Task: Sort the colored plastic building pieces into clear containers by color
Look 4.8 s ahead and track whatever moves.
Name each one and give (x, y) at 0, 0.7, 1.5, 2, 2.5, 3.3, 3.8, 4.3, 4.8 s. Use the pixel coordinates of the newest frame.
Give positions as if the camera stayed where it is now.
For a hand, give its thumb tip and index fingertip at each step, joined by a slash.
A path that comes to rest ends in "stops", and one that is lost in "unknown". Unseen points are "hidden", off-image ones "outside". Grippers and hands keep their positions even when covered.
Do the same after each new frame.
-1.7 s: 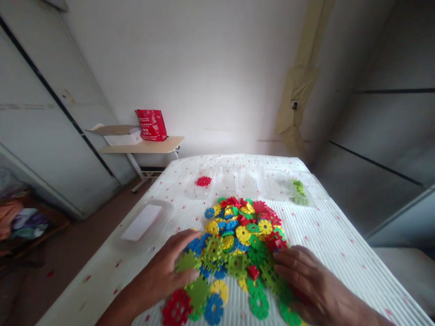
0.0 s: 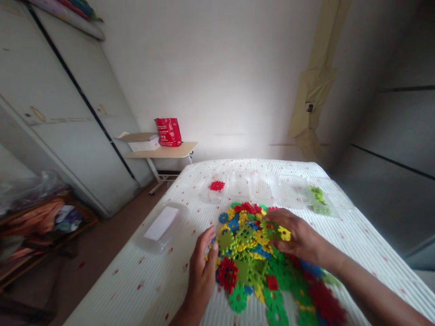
lime green square building piece: (271, 231) (241, 236) (245, 230) (328, 185) (321, 192) (317, 190) stops
right hand: (273, 240)/(262, 221) (254, 246)/(232, 231) (252, 249)/(235, 226) (328, 194)/(319, 178) (329, 206)/(317, 196) (313, 192)/(313, 187) (316, 198)/(317, 194) unknown

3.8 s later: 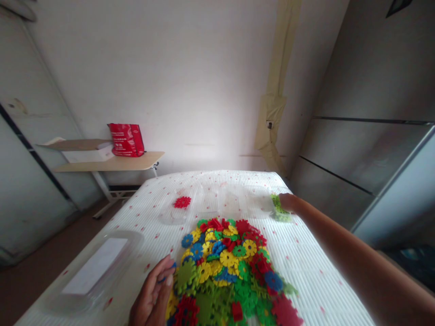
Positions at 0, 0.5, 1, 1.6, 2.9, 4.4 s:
lime green gear piece: (186, 275) (186, 275) (186, 275) (180, 282) (242, 259) (212, 281)
left hand: (170, 275)/(170, 262) (170, 275)/(169, 261) (163, 280)/(167, 263) (155, 280)/(160, 262) (185, 301)/(194, 290) (193, 305)/(200, 284)

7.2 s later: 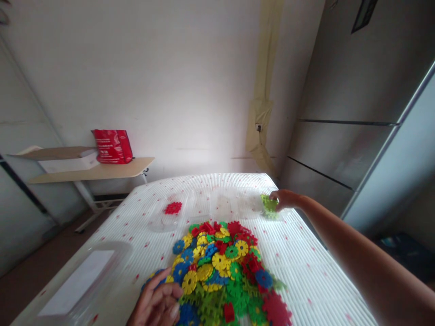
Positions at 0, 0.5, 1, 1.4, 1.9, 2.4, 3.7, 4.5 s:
lime green lattice piece: hidden hidden hidden (208, 310) (208, 310) (209, 306) (191, 289) (187, 295)
right hand: (278, 212)/(269, 201) (274, 212)/(267, 203) (275, 207)/(272, 204) (275, 199)/(269, 195) (230, 295)/(231, 305) (226, 311)/(224, 317) (207, 282)/(206, 287) (200, 313)/(184, 281)

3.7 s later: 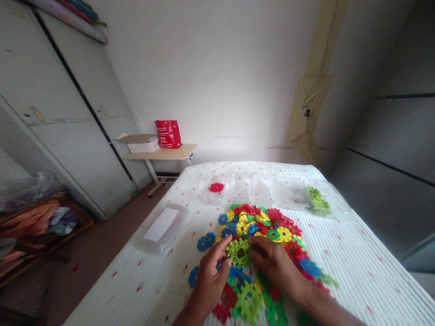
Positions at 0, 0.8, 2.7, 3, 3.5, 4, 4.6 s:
lime green lattice piece: (239, 252) (237, 255) (313, 192) stops
lime green lattice piece: (249, 302) (249, 302) (249, 302) (249, 302) (241, 305) (259, 265) (270, 243)
left hand: (228, 259)/(230, 237) (230, 256)/(224, 232) (223, 250)/(216, 235) (219, 248)/(215, 235) (220, 254)/(223, 247) (237, 270)/(244, 253) (225, 251)/(233, 239)
right hand: (252, 251)/(251, 255) (247, 272)/(233, 244) (317, 189)/(314, 181) (307, 207)/(304, 205) (246, 324)/(247, 310) (269, 268)/(264, 272) (278, 243)/(274, 234)

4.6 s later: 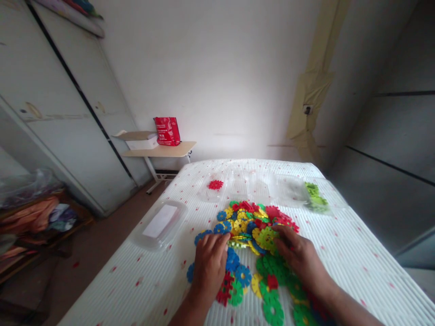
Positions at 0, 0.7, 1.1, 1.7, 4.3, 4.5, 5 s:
lime green lattice piece: (268, 239) (254, 240) (234, 250) (234, 250) (312, 184) stops
left hand: (223, 247)/(231, 235) (220, 243)/(222, 237) (223, 247)/(225, 240) (228, 253)/(228, 242) unknown
right hand: (276, 239)/(271, 231) (263, 241)/(259, 233) (243, 248)/(238, 244) (242, 247)/(238, 244) (313, 187)/(311, 179) (315, 187)/(311, 177) (292, 230)/(284, 224)

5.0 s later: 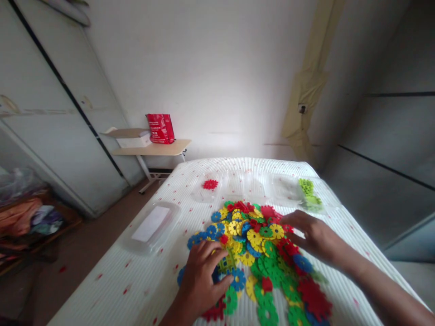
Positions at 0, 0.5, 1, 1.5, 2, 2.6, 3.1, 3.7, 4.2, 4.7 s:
lime green lattice piece: (288, 253) (286, 251) (284, 249) (294, 228) (292, 229) (251, 254) (242, 259) (240, 261) (236, 264) (239, 265)
lime green lattice piece: (223, 263) (224, 255) (218, 248) (218, 247) (219, 246) (236, 255) (238, 261) (238, 262) (234, 266) (236, 266)
left hand: (226, 274)/(229, 257) (223, 265)/(227, 251) (218, 256)/(220, 239) (218, 255)/(219, 237) (219, 255)/(219, 237) (231, 267)/(232, 245) (234, 272)/(236, 247) (230, 269)/(235, 246) (234, 270)/(237, 248) (236, 274)/(236, 248)
right hand: (288, 231)/(279, 225) (294, 269)/(289, 273) (286, 259)/(285, 266) (308, 230)/(307, 234) (306, 228)/(303, 228) (261, 249)/(259, 248) (252, 255)/(252, 254) (254, 279)/(243, 244) (248, 270)/(235, 249) (251, 272)/(240, 253)

